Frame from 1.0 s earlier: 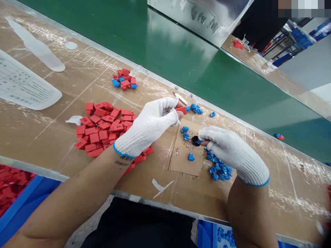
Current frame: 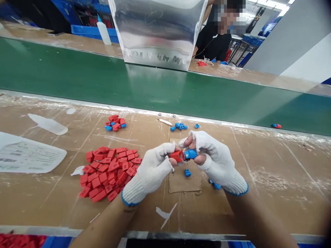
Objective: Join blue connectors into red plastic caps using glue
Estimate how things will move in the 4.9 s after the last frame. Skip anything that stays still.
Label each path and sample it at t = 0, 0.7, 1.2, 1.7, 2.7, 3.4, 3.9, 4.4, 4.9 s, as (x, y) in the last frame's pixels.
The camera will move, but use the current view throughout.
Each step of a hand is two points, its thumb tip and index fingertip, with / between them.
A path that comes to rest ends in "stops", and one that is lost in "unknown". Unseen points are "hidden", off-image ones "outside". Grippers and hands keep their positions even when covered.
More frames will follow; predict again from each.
red plastic cap: (176, 156) (175, 158) (191, 173) hidden hidden (242, 125) stops
blue connector: (190, 154) (183, 159) (199, 174) hidden hidden (237, 124) stops
red plastic cap: hidden hidden hidden hidden hidden hidden (136, 132) (156, 144) (161, 141)
blue connector: hidden hidden hidden hidden hidden hidden (201, 159) (185, 155) (190, 155)
left hand: (181, 158)/(181, 156) (186, 160)/(179, 162) (197, 175)/(186, 183) (115, 135)/(114, 129) (129, 149)/(137, 149) (125, 147)/(129, 144) (142, 132)/(138, 131) (160, 148)/(155, 146) (164, 142)/(163, 147)
right hand: (193, 158)/(191, 154) (187, 154)/(188, 165) (213, 197)/(203, 179) (266, 129)/(259, 122) (217, 112)/(218, 107) (233, 171)/(227, 171) (209, 158)/(202, 162) (188, 152)/(187, 157) (195, 152)/(190, 158)

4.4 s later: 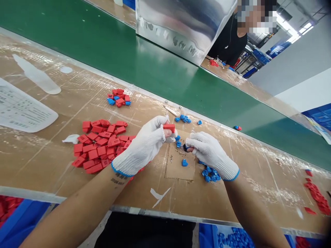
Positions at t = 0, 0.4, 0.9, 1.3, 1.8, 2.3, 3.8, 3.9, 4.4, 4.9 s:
red plastic cap: (169, 128) (174, 126) (180, 139) (177, 143) (177, 150) (179, 144) (317, 149) (317, 150) (264, 133) (238, 125)
blue connector: (187, 146) (191, 147) (214, 137) (200, 142) (192, 149) (188, 143) (328, 152) (329, 153) (265, 133) (235, 123)
left hand: (174, 133)/(167, 130) (179, 128)/(174, 133) (188, 142)/(180, 143) (188, 143)/(180, 146) (181, 137)/(176, 156) (183, 135)/(182, 150) (126, 125)/(129, 121) (126, 125)/(129, 121) (127, 122)/(130, 119) (126, 113)/(133, 107)
right hand: (190, 144)/(188, 148) (197, 145)/(191, 150) (221, 140)/(211, 135) (211, 143)/(200, 137) (203, 150)/(193, 149) (193, 142)/(192, 152) (320, 134)/(319, 137) (317, 133)/(318, 132) (241, 112)/(237, 113) (234, 115)/(237, 111)

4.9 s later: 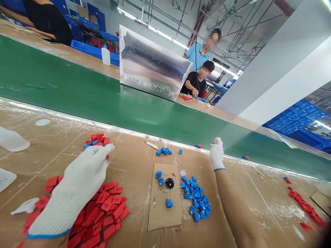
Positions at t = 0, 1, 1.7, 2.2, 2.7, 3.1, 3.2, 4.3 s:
red plastic cap: (107, 156) (144, 171) (150, 182) (146, 172) (145, 172) (147, 173) (147, 173) (165, 192)
blue connector: hidden (197, 171) (178, 176) (170, 182) (173, 181) (173, 181) (176, 179) (176, 187)
left hand: (102, 159)/(112, 150) (153, 171)/(144, 166) (159, 182)/(154, 181) (153, 174)/(148, 168) (152, 172)/(145, 169) (151, 171)/(143, 170) (152, 173)/(143, 172) (169, 192)/(161, 187)
right hand: (206, 141)/(208, 137) (198, 173)/(196, 174) (183, 181)/(182, 185) (178, 183)/(170, 178) (177, 183)/(175, 179) (179, 183)/(175, 180) (179, 181)/(179, 176) (176, 193)/(187, 184)

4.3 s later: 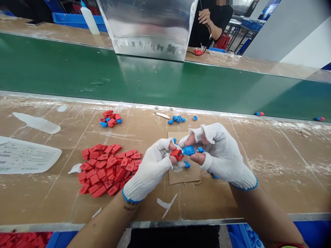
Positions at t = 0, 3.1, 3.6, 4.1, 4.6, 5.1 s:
red plastic cap: (177, 155) hidden hidden (190, 168) (221, 107) (232, 117)
blue connector: (188, 150) hidden hidden (186, 172) (213, 137) (228, 117)
left hand: (180, 155)/(174, 151) (190, 183)/(172, 191) unknown
right hand: (189, 155)/(202, 146) (200, 178)/(180, 198) (223, 194)/(192, 164) (186, 157)/(190, 165) (224, 102)/(227, 100) (223, 156)/(223, 156)

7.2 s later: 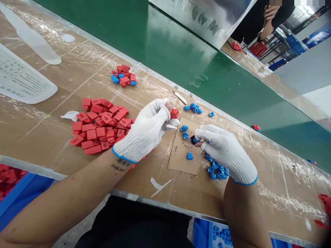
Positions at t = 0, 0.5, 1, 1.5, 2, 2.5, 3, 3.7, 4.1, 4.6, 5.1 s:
red plastic cap: (174, 114) (176, 114) (174, 108) (185, 122) (192, 140) (196, 147) (194, 147) (187, 147) (200, 160) (251, 161) (301, 162)
blue connector: (196, 141) (196, 140) (199, 140) (230, 137) (228, 143) (217, 148) (208, 148) (193, 149) (218, 164) (265, 165) (315, 167)
left hand: (174, 104)/(170, 109) (179, 118)/(175, 110) (175, 105)/(175, 113) (197, 122)/(187, 120) (210, 153)/(197, 140) (210, 145)/(201, 156) (212, 142)/(200, 155) (199, 138)/(189, 156) (207, 163)/(193, 169) (190, 112)/(175, 129) (171, 92)/(158, 110)
right hand: (205, 142)/(197, 144) (207, 142)/(198, 144) (208, 142)/(198, 143) (232, 138)/(233, 132) (236, 150)/(236, 138) (225, 154)/(221, 144) (210, 152)/(212, 152) (197, 150)/(205, 163) (264, 208)/(224, 173) unknown

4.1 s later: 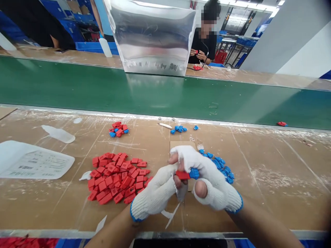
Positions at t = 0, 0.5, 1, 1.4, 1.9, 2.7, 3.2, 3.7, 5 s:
red plastic cap: (183, 175) (219, 161) (256, 147) hidden hidden (246, 124) stops
blue connector: (194, 174) (227, 161) (261, 148) hidden hidden (242, 124) stops
red plastic cap: hidden hidden hidden hidden hidden hidden (151, 159) (161, 135) (163, 141)
blue connector: hidden hidden hidden hidden hidden hidden (228, 143) hidden (185, 156)
left hand: (182, 177)/(182, 185) (157, 147)/(156, 158) (141, 140)/(141, 150) (139, 140)/(139, 150) (149, 144)/(148, 156) (145, 174)/(144, 173) (148, 161)/(153, 160) (161, 127)/(159, 128) (164, 137)/(163, 142)
right hand: (191, 194)/(185, 181) (303, 182)/(262, 181) (270, 135)/(243, 139) (228, 113)/(221, 112) (224, 115)/(228, 111) (211, 167)/(207, 171) (226, 146)/(239, 147) (202, 150)/(202, 159) (193, 157)/(183, 156)

